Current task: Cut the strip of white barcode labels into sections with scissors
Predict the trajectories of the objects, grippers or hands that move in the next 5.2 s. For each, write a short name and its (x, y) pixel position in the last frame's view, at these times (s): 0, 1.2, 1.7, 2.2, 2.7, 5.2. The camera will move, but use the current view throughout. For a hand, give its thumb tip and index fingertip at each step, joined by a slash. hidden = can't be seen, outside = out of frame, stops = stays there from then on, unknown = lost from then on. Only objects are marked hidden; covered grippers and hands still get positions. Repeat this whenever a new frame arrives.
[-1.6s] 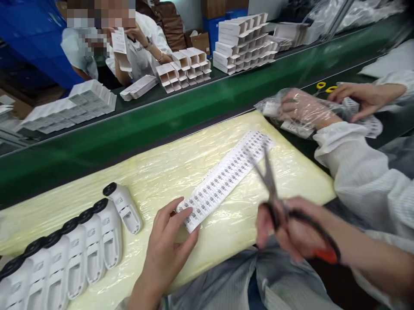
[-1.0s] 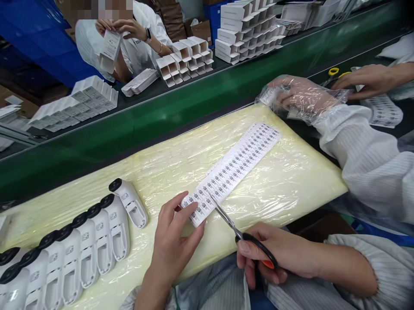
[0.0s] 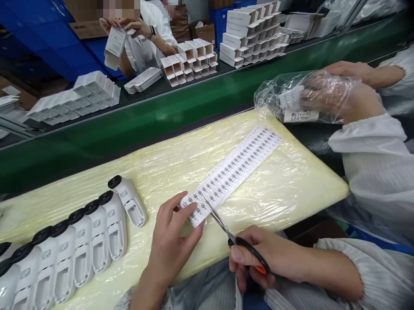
black and orange scissors: (234, 240) (230, 231) (234, 212) (254, 180) (293, 152) (302, 122)
rolled strip of white barcode labels: (228, 177) (198, 208) (204, 221) (206, 227) (177, 225) (221, 174)
left hand: (195, 216)/(196, 206) (197, 218)/(199, 207) (200, 228)/(205, 217) (194, 247)/(176, 230) (177, 231)/(173, 216) (179, 205)/(178, 182)
right hand: (226, 251)/(236, 274) (217, 247)/(233, 259) (218, 240)/(226, 227) (237, 205)/(244, 196) (272, 173)/(273, 170) (275, 138)/(284, 122)

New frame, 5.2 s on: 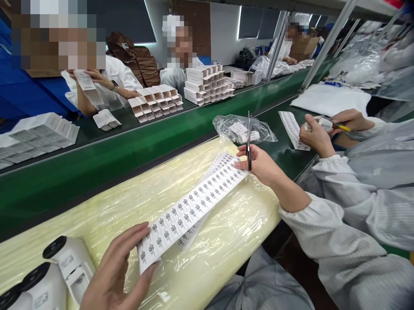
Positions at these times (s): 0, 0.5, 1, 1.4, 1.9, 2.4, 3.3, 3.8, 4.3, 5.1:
black and orange scissors: (249, 151) (240, 146) (239, 146) (232, 297) (209, 272) (207, 285) (205, 283) (205, 281) (203, 280) (203, 235)
rolled strip of white barcode labels: (191, 209) (191, 212) (194, 210) (196, 208) (196, 210) (195, 209) (197, 206) (197, 206) (168, 253) (174, 258)
right hand: (233, 166)/(239, 151) (231, 157)/(237, 146) (232, 151)/(238, 147) (237, 309)/outside (200, 280)/outside (196, 297)/outside outside (191, 309)/outside outside (178, 291)/(196, 259)

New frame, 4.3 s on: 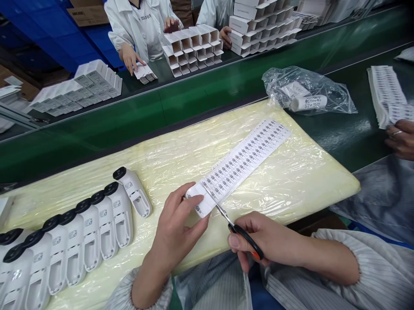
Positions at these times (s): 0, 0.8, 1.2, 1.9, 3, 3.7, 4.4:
black and orange scissors: (234, 227) (242, 192) (243, 188) (293, 182) (278, 220) (277, 216) (292, 206)
rolled strip of white barcode labels: (202, 198) (208, 204) (219, 208) (229, 194) (231, 190) (239, 187) (258, 178)
left hand: (201, 208)/(201, 198) (205, 214)/(210, 205) (212, 217)/(219, 204) (220, 204)/(224, 192) (222, 202)/(231, 188) (228, 198)/(237, 187) (247, 185)/(259, 175)
right hand: (220, 245)/(239, 252) (220, 231)/(230, 210) (223, 225)/(231, 199) (295, 199)/(265, 204) (295, 238)/(278, 256) (283, 231)/(280, 245) (290, 215)/(290, 232)

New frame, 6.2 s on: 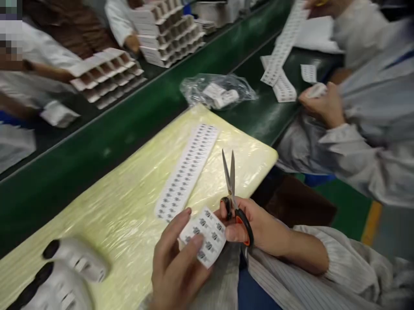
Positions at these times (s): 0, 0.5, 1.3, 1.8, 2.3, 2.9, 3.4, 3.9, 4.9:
black and orange scissors: (234, 204) (207, 173) (218, 115) (212, 115) (214, 120) (203, 258) (189, 244) (188, 244) (185, 251)
rolled strip of white barcode labels: (204, 236) (174, 232) (172, 186) (178, 183) (175, 194) stops
left hand: (197, 244)/(201, 238) (163, 265)/(139, 255) unknown
right hand: (227, 242)/(229, 218) (192, 199)/(208, 185) (207, 131)/(215, 125) (207, 124)/(213, 127) (204, 123)/(215, 124) (193, 272)/(215, 293) (172, 263)/(198, 278) (174, 262)/(199, 273) (172, 266)/(198, 279)

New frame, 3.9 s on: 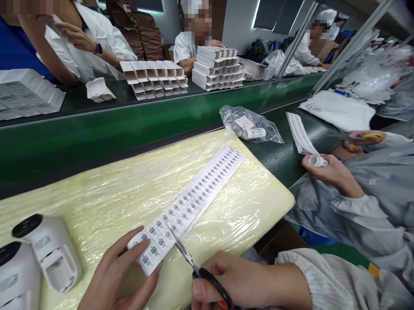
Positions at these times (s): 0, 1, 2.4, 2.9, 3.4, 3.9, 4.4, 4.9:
black and orange scissors: (197, 271) (194, 279) (188, 213) (175, 193) (213, 242) (246, 185) (250, 140) (263, 147)
rolled strip of white barcode labels: (188, 203) (192, 204) hidden hidden (190, 305) (171, 277) (194, 202) (193, 201)
right hand: (193, 289)/outside (184, 296)/outside outside/(171, 271) (141, 224)/(169, 202) outside/(203, 260) (226, 216)/(233, 197) (240, 153)/(245, 144) (244, 160)/(240, 164)

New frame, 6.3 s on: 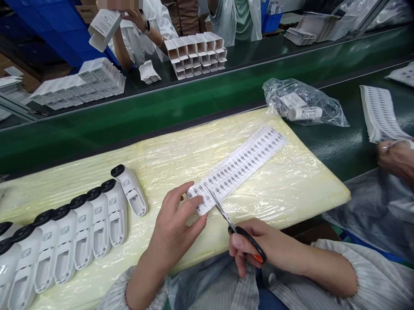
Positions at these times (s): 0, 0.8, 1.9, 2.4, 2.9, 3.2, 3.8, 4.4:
black and orange scissors: (234, 228) (232, 224) (259, 177) (304, 123) (286, 123) (291, 122) (244, 244) (238, 227)
rolled strip of white barcode labels: (233, 172) (203, 197) (197, 220) (225, 175) (228, 172) (233, 171) stops
right hand: (225, 241)/(234, 259) (219, 234)/(235, 250) (234, 216)/(237, 186) (280, 140)/(286, 130) (274, 134)/(281, 126) (279, 130)/(291, 121) (244, 250)/(243, 279) (233, 236)/(234, 262)

